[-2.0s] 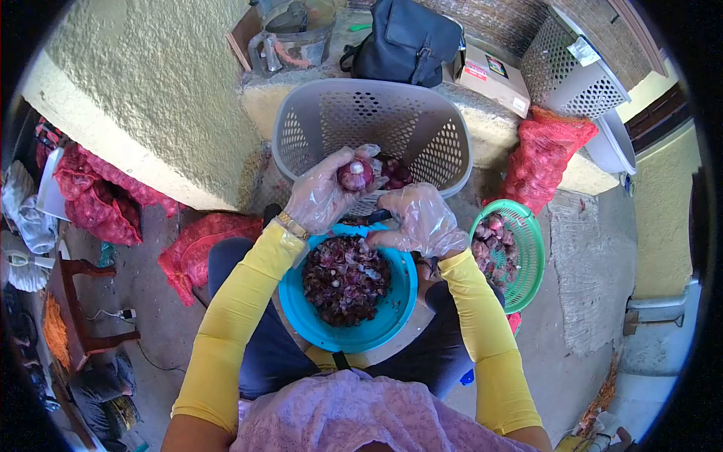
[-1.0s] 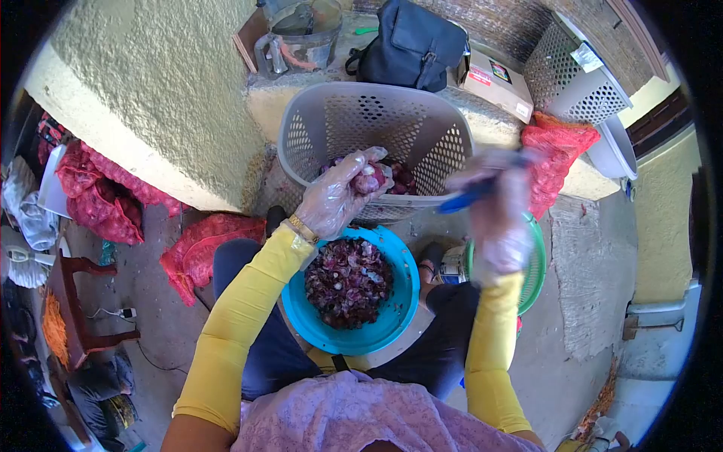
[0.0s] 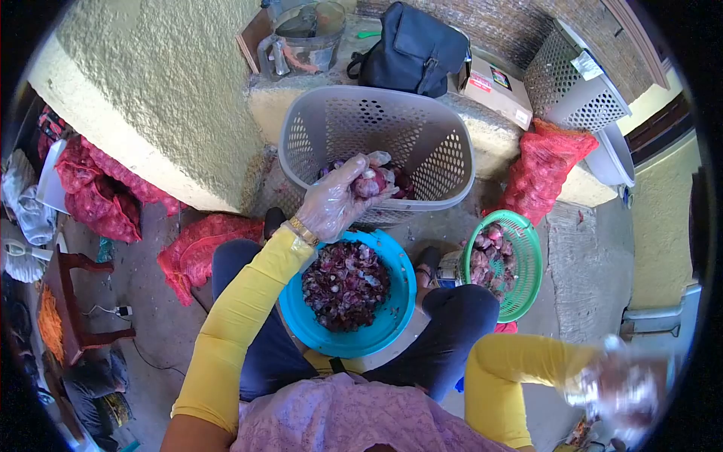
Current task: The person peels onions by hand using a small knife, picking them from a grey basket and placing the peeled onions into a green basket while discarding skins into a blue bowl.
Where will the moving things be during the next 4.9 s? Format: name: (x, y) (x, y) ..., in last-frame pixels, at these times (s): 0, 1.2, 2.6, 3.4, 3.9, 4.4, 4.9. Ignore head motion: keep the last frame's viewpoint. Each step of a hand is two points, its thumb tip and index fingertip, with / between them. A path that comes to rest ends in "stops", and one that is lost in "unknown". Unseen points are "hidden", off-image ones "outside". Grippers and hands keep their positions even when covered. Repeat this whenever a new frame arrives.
small blue-handled knife: hidden (397, 191) (396, 195) (401, 196) (394, 204) (374, 244) (376, 240)

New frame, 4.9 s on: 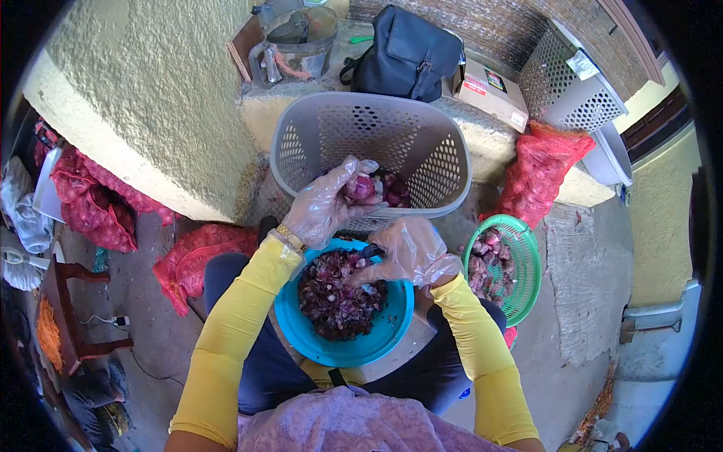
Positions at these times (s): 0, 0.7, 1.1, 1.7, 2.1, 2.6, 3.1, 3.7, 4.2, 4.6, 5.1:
red onion: (359, 186) (373, 200) (374, 201) (372, 186) (373, 188) (381, 193) (381, 194) (377, 195) (377, 187) (384, 188) (385, 189)
small blue-handled knife: (371, 251) (397, 210) (395, 211) (374, 235) (391, 230) (407, 198) (406, 201) (395, 213) (396, 217) (413, 192) (405, 201)
left hand: (346, 162)/(370, 168) (365, 164)/(390, 183) (366, 167)/(390, 181) (360, 165)/(386, 168) (357, 162)/(386, 167) (368, 169)/(397, 177) (366, 166)/(394, 170) (361, 164)/(389, 176) (367, 165)/(388, 168) (371, 169)/(395, 175) (367, 172)/(392, 175)
right hand: (357, 274)/(381, 256) (375, 227)/(400, 211) (378, 222)/(400, 211) (365, 258)/(391, 235) (369, 246)/(385, 228) (378, 212)/(406, 199) (382, 211)/(401, 204) (376, 224)/(393, 211) (375, 229)/(389, 214) (387, 208)/(415, 194) (385, 208)/(402, 199)

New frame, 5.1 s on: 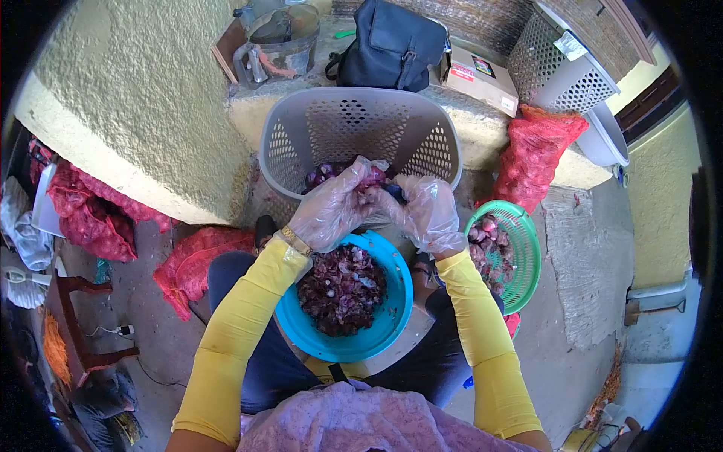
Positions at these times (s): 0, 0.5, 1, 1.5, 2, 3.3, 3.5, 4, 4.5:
red onion: (372, 180) (360, 171) (368, 183) stops
small blue-handled knife: (393, 191) (373, 221) (395, 186) (392, 193) (393, 190) (390, 190) (389, 192) (378, 205) (387, 192)
left hand: (352, 164)/(378, 165) (342, 150)/(372, 156) (354, 158)/(385, 161) (353, 158)/(380, 161) (355, 162)/(381, 165) (347, 157)/(383, 170) (349, 159)/(381, 173) (338, 158)/(372, 167) (345, 156)/(374, 167)
right hand: (372, 199)/(390, 189) (361, 243)/(388, 222) (370, 202)/(393, 191) (368, 205)/(388, 193) (369, 200)/(392, 191) (367, 208)/(392, 186) (366, 210)/(389, 187) (359, 216)/(385, 208) (366, 208)/(393, 188)

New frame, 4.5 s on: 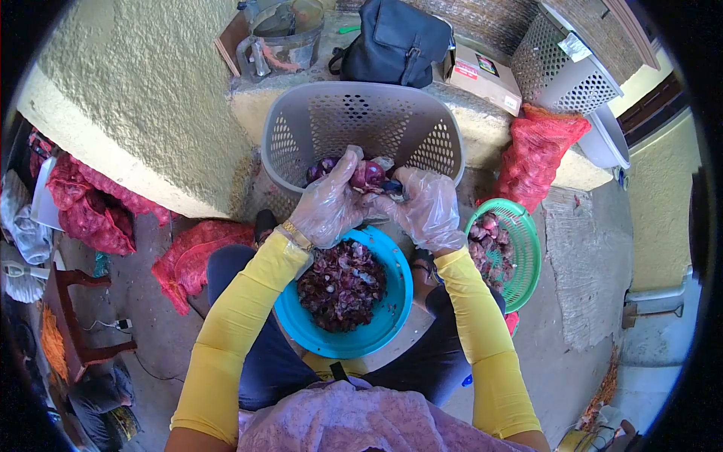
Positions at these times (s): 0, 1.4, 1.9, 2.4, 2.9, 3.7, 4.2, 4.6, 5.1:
red onion: (367, 176) (357, 167) (356, 171) (359, 172) (363, 178) (362, 179) (326, 155) (320, 147) (323, 147)
small blue-handled knife: (391, 186) (392, 181) (392, 190) (394, 194) (386, 211) (354, 242) (411, 209) (381, 143) (390, 151)
left hand: (349, 149)/(378, 162) (340, 145)/(362, 137) (364, 186)/(355, 144) (374, 185)/(355, 139) (373, 193)/(362, 147) (374, 191)/(369, 153) (313, 123)/(356, 148) (302, 114)/(349, 136) (303, 117)/(353, 137)
right hand: (369, 202)/(396, 182) (379, 208)/(379, 192) (384, 215)/(383, 187) (387, 235)/(411, 185) (383, 244)/(398, 195) (359, 268)/(365, 237) (414, 228)/(403, 215) (386, 161)/(381, 136) (390, 171)/(387, 140)

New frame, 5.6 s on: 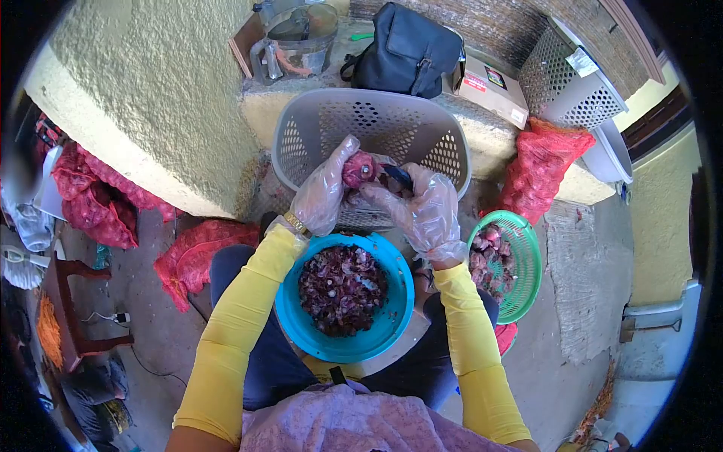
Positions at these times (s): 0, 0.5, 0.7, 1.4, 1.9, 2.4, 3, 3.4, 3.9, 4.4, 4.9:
red onion: (359, 169) (365, 172) (365, 173) (371, 175) (370, 173) (367, 173) (372, 169) (372, 171) (371, 167) (377, 165) (379, 166)
left hand: (347, 138)/(384, 158) (352, 143)/(385, 162) (350, 144)/(381, 164) (364, 147)/(397, 169) (361, 152)/(392, 155) (356, 148)/(380, 147) (356, 141)/(380, 140) (360, 146)/(381, 143) (355, 150)/(374, 142) (366, 144)/(385, 140) (362, 148)/(378, 140)
right hand: (367, 195)/(395, 184) (370, 194)/(397, 185) (371, 194)/(398, 184) (378, 196)/(403, 181) (372, 196)/(393, 173) (372, 196)/(394, 186) (375, 194)/(407, 190) (374, 192)/(402, 186) (379, 192)/(407, 188) (385, 187)/(406, 182) (385, 184)/(400, 179)

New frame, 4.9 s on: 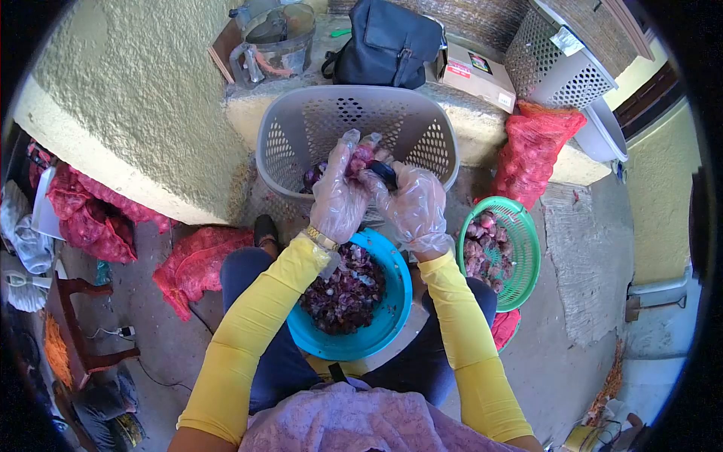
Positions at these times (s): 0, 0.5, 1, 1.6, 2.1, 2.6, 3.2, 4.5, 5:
small blue-handled knife: (382, 172) (379, 174) (380, 173) (385, 176) (392, 177) (377, 205) (392, 173) (387, 178) (388, 182)
left hand: (341, 143)/(358, 134) (346, 147)/(359, 137) (341, 152)/(355, 137) (342, 147)/(355, 132) (353, 153)/(368, 135) (340, 141)/(358, 129) (354, 147)/(373, 137) (346, 145)/(372, 144) (351, 143)/(376, 142)
right hand: (366, 178)/(382, 171) (363, 186)/(385, 175) (357, 185)/(381, 173) (360, 175)/(374, 181) (372, 179)/(387, 186) (361, 210)/(388, 203) (370, 190)/(389, 182) stops

